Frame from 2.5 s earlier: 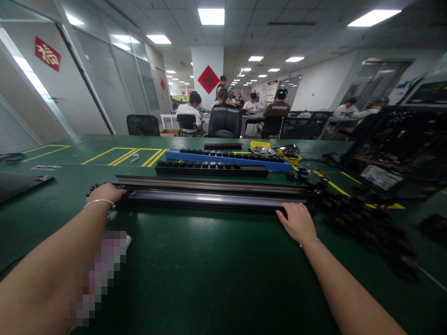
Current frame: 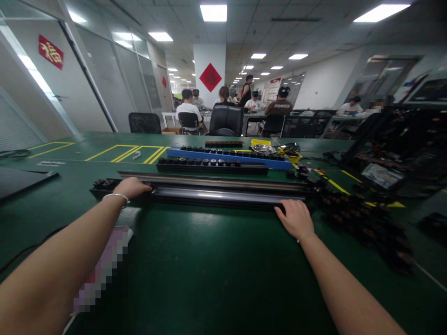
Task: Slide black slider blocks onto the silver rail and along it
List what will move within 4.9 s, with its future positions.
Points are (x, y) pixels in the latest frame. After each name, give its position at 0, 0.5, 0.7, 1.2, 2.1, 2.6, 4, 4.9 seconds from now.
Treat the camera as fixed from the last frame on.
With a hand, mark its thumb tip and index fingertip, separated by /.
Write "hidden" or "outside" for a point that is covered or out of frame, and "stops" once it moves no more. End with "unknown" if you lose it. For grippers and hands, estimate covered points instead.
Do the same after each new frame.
black slider block: (152, 190) (158, 189) (164, 189) (171, 190) (178, 191) (179, 186) (185, 189) (191, 189)
left hand: (153, 189)/(142, 194) (159, 189)/(149, 193) (164, 189)/(153, 194) (171, 190)/(160, 195) (179, 191)/(169, 195) (184, 191)/(174, 195) (189, 191)/(182, 190) (195, 191)/(189, 191)

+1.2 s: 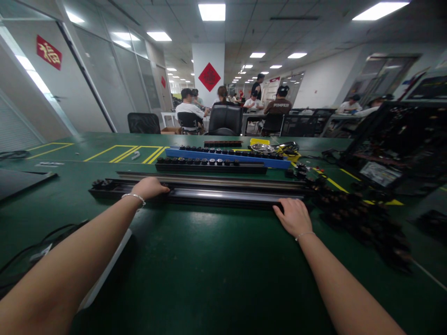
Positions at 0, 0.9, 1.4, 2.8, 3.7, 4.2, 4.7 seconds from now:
black slider block: (170, 190) (177, 191) (178, 186) (184, 189) (189, 189) (197, 189) (198, 189)
left hand: (170, 190)/(159, 195) (178, 190)/(168, 195) (183, 190)/(173, 194) (188, 191)/(181, 190) (194, 191)/(188, 191) (201, 191)/(194, 191) (202, 191)/(195, 191)

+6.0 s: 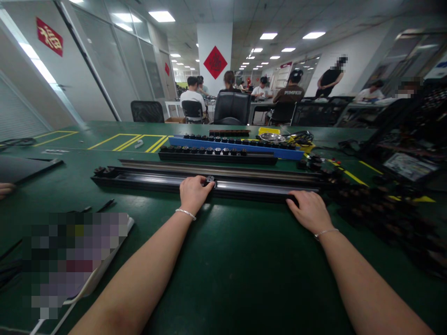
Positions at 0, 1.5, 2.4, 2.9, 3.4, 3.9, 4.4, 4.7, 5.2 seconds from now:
black slider block: (210, 180) (223, 182) (230, 183) (234, 183) (236, 183) (237, 182) (242, 183) stops
left hand: (212, 182)/(206, 182) (220, 188)/(218, 184) (223, 193)/(224, 186) (224, 194)/(226, 185) (226, 196)/(229, 185) (225, 201)/(230, 186) stops
right hand: (288, 200)/(288, 196) (288, 199)/(289, 195) (288, 199)/(289, 195) (287, 199)/(288, 196) (253, 196)/(255, 183) (236, 185)/(240, 183) (238, 184)/(241, 184) stops

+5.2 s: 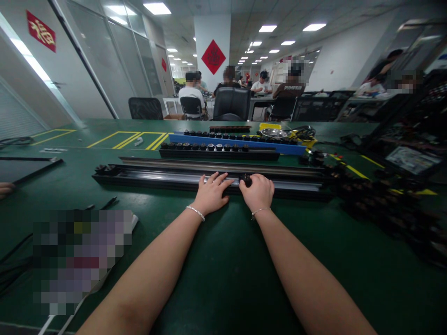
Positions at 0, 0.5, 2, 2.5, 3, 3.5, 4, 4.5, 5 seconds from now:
black slider block: (247, 180) (246, 179) (262, 181) (268, 181) (271, 181) (278, 182) (280, 182) (287, 183) (297, 183)
right hand: (243, 181)/(246, 180) (244, 180)/(246, 181) (260, 181)/(261, 181) (264, 181)/(266, 181) (267, 182)/(269, 182) (274, 183)/(276, 183) (277, 183)/(279, 183) (284, 183)/(286, 182) (292, 184)/(294, 184)

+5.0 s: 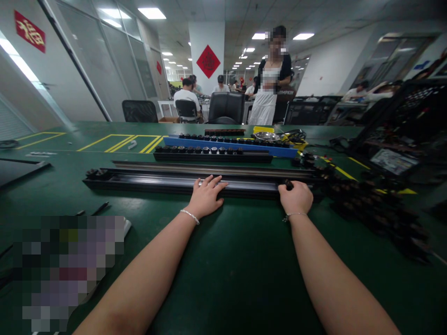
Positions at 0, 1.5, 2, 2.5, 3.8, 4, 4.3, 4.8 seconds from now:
black slider block: (289, 185) (310, 187) (317, 187) (324, 189) (328, 189) (328, 189) (335, 190) hidden
right hand: (285, 186)/(286, 185) (304, 188)/(305, 186) (312, 188)/(315, 186) (318, 189)/(323, 187) (320, 189)/(326, 186) (320, 189)/(326, 186) (328, 190)/(334, 188) unknown

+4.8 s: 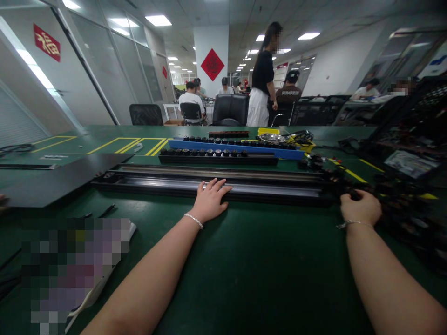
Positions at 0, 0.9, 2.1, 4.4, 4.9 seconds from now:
black slider block: (108, 175) (108, 175) hidden (141, 183) (148, 183)
left hand: (227, 203)/(232, 188) (230, 201)/(232, 186) (132, 177)/(118, 175) (142, 182)/(134, 182) unknown

